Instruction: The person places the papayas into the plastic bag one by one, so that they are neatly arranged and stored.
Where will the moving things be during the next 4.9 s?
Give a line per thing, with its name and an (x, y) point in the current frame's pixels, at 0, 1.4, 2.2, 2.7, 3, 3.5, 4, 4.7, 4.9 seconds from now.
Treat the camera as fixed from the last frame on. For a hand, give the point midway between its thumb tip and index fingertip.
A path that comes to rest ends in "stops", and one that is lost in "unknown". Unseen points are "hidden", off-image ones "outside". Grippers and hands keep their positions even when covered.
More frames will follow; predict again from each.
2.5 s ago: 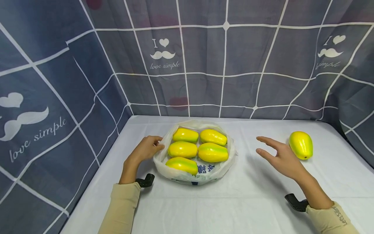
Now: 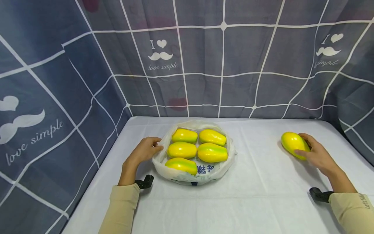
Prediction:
yellow-green papaya: (295, 145) (293, 149) (269, 150) (240, 150) (219, 152) (206, 156) (209, 164) (210, 168) (209, 167)
right hand: (299, 142) (296, 146) (270, 150) (241, 152) (222, 153) (208, 159) (212, 164) (212, 168) (212, 168)

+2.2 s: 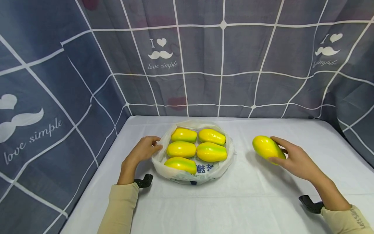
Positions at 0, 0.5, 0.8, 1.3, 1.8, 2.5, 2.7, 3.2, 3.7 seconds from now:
yellow-green papaya: (268, 149) (240, 149) (219, 151) (205, 155) (209, 163) (209, 167) stops
right hand: (269, 150) (240, 151) (221, 153) (207, 158) (212, 163) (212, 167) (212, 167) (216, 166) (217, 171)

